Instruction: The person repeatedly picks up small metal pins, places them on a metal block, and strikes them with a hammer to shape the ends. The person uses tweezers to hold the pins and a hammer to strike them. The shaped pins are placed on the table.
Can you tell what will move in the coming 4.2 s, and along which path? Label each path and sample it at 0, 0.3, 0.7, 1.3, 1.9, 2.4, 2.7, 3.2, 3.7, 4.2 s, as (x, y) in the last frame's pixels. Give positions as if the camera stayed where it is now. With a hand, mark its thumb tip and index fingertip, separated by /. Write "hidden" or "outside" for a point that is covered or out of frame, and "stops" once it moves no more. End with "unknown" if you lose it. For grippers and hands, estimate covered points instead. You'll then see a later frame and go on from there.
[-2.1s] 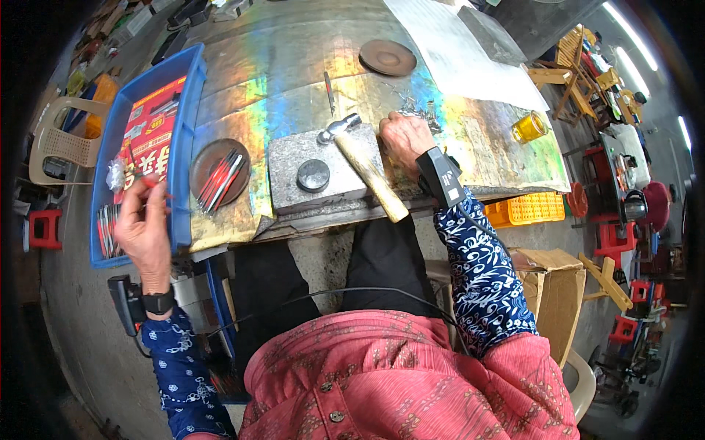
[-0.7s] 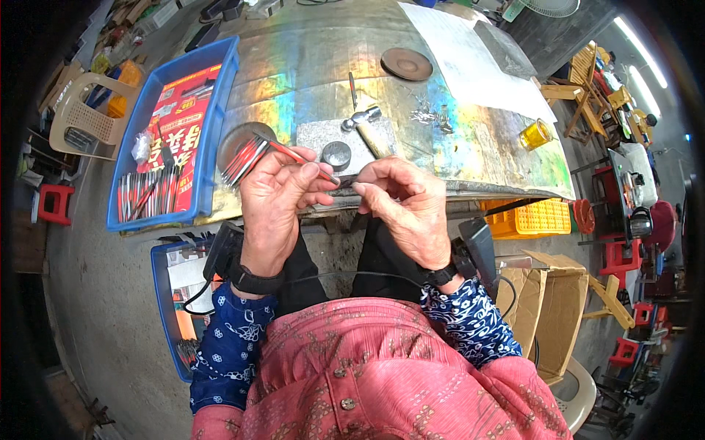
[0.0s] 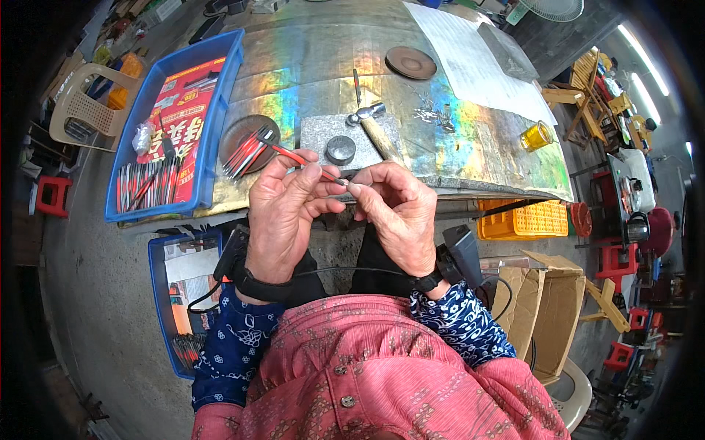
ball-peen hammer with wooden handle: (381, 144) (381, 144) (381, 144) (381, 144) (386, 142) (412, 112) (429, 94) (409, 97) (416, 114) (409, 135)
red and black tweezers: (298, 159) (299, 162) (300, 147) (318, 122) (343, 137) (348, 137) (350, 137) (350, 137) (350, 137) (298, 122)
left hand: (309, 165)/(314, 153) (313, 168)/(317, 155) (308, 150)/(311, 139) (330, 132)/(329, 124) (342, 142)/(339, 136) (347, 143)/(344, 134) (348, 145)/(345, 135) (347, 145)/(344, 134) (347, 145)/(345, 134) (308, 130)/(314, 123)
right hand: (354, 188)/(354, 186) (353, 188)/(358, 188) (360, 176)/(368, 171) (394, 179)/(401, 152) (402, 175)/(407, 148) (448, 169)/(459, 140) (468, 172)/(480, 134) (466, 164)/(468, 131) (453, 167)/(457, 138) (429, 165)/(434, 144)

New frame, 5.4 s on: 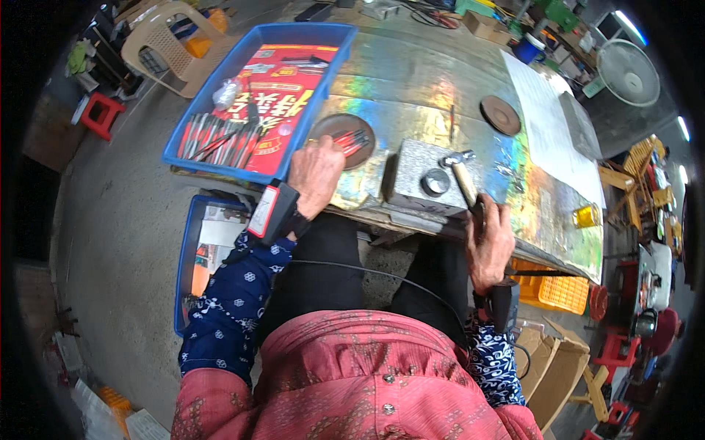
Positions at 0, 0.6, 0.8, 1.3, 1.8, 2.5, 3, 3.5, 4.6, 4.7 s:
red and black tweezers: hidden hidden hidden hidden (236, 110) (401, 149) (407, 158) (410, 169) (410, 171) (411, 175)
left hand: (328, 159)/(331, 156) (213, 136)/(211, 133) (206, 134)/(206, 137) (201, 141)/(202, 134) (238, 117)/(234, 111) (403, 148)/(405, 142) (410, 173)/(410, 162) (410, 179)/(411, 168) (421, 182)/(425, 174) (422, 187)/(427, 178)
right hand: (472, 216)/(483, 194) (474, 216)/(484, 194) (474, 217)/(484, 193) (485, 205)/(493, 197) (502, 187)/(503, 179) (498, 183)/(504, 181) (503, 191)/(507, 189) (504, 195)/(505, 188) (462, 221)/(463, 217) (453, 221)/(455, 215)

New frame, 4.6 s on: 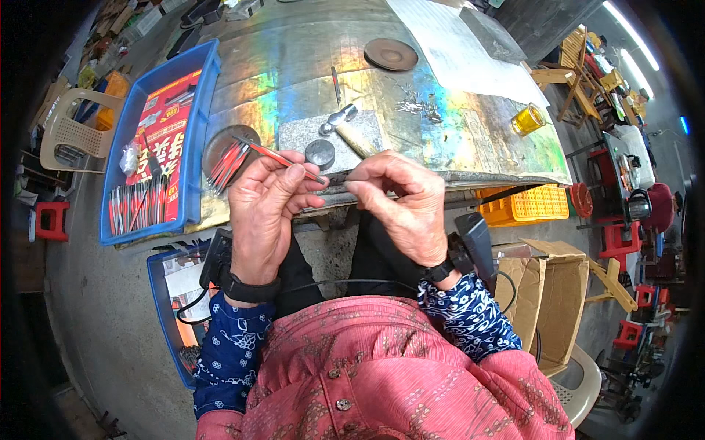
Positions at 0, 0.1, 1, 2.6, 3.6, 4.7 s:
ball-peen hammer with wooden handle: (360, 145) (360, 145) (360, 145) (360, 145) (395, 102) (394, 105)
red and black tweezers: (280, 159) (280, 164) (278, 173) (300, 131) (327, 142) (329, 138)
small metal pin: (343, 183) (330, 187) (328, 192) hidden hidden hidden
left hand: (294, 166)/(299, 155) (294, 170)/(300, 158) (290, 180)/(298, 166) (313, 144)/(313, 135) (326, 150)/(325, 138) (326, 150)/(326, 138)
right hand: (357, 185)/(356, 180) (344, 190)/(344, 182) (336, 195)/(340, 195) (377, 176)/(384, 150) (446, 168)/(454, 130) (438, 158)/(441, 121)

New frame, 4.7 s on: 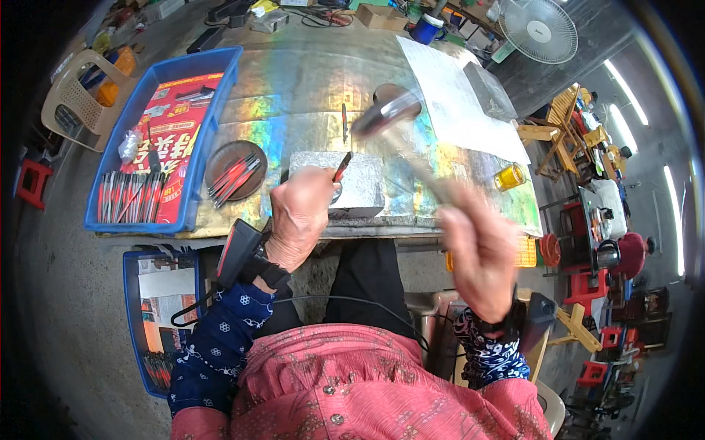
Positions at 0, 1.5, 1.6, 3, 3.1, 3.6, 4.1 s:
ball-peen hammer with wooden handle: (423, 167) (380, 188) (380, 188) (369, 191) stops
red and black tweezers: (338, 175) (259, 160) (256, 161) hidden hidden hidden hidden
left hand: (333, 185)/(335, 174) (271, 170)/(277, 162) (268, 171)/(272, 162) (128, 191)/(126, 190) (127, 197)/(124, 194) (127, 197)/(126, 195) (151, 190)/(147, 189)
right hand: (444, 213)/(451, 182) (393, 211)/(399, 190) (392, 211)/(398, 189) (376, 209)/(387, 186) (376, 208)/(387, 185) (392, 192)/(399, 184) (414, 172)/(414, 164)

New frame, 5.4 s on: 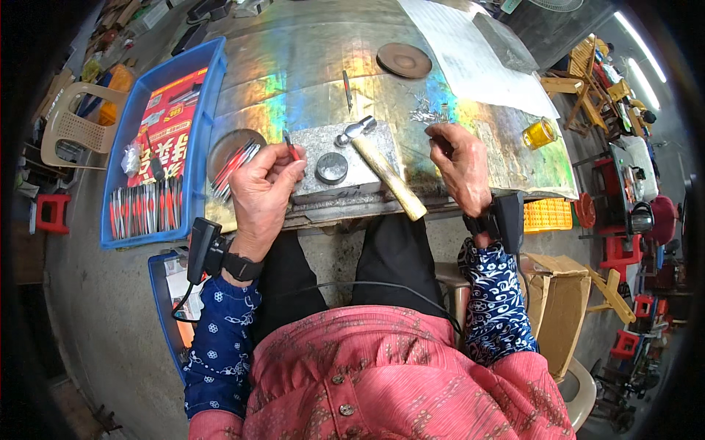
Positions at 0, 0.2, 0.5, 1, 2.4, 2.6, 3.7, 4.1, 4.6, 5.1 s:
ball-peen hammer with wooden handle: (381, 167) (381, 167) (381, 167) (381, 167) (381, 167) (381, 167) (413, 147) (508, 130) (566, 110) (418, 146)
red and black tweezers: (294, 154) (300, 155) (288, 161) (291, 183) (293, 140) (304, 139) (339, 153) stops
small metal pin: hidden hidden (368, 189) (341, 207) hidden hidden hidden hidden hidden hidden
left hand: (302, 163)/(301, 152) (304, 167)/(303, 155) (307, 172)/(308, 163) (300, 190)/(308, 177) (312, 150)/(311, 143) (320, 150)/(320, 144) (339, 161)/(335, 151) stops
right hand: (434, 143)/(429, 132) (425, 154)/(423, 145) (378, 193)/(377, 188) (353, 211)/(354, 206) (393, 193)/(401, 165) (390, 194)/(399, 165) (446, 200)/(456, 165) (480, 205)/(491, 157) (526, 200)/(538, 142) (444, 185)/(447, 156)

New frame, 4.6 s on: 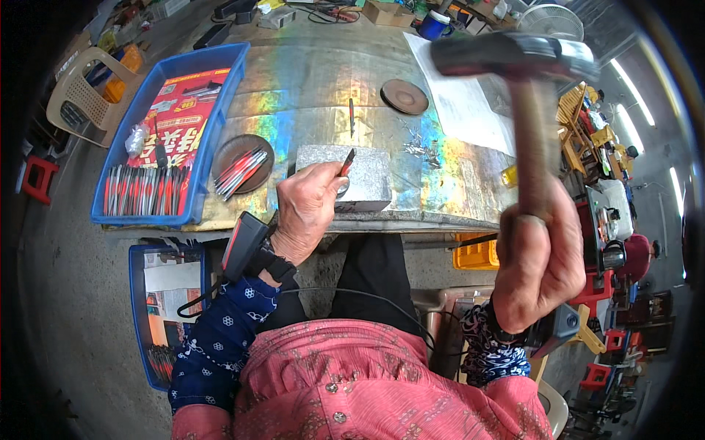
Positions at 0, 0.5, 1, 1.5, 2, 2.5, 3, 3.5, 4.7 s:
ball-peen hammer with wooden handle: (534, 146) (419, 169) (393, 179) (376, 180) stops
red and black tweezers: (345, 170) (342, 168) (267, 148) (236, 162) hidden hidden hidden hidden hidden
left hand: (341, 179)/(340, 168) (340, 175)/(340, 166) (279, 156)/(283, 149) (231, 174)/(231, 163) (233, 181)/(236, 175) (178, 192)/(165, 189) (169, 188)/(164, 183) (174, 170)/(170, 170) (317, 177)/(315, 164)
right hand: (502, 212)/(514, 171) (435, 205)/(439, 182) (408, 203)/(411, 180) (385, 209)/(391, 182) (384, 209)/(393, 181) (384, 208)/(394, 180) (395, 194)/(404, 182) (418, 167)/(421, 162) (418, 182)/(422, 178)

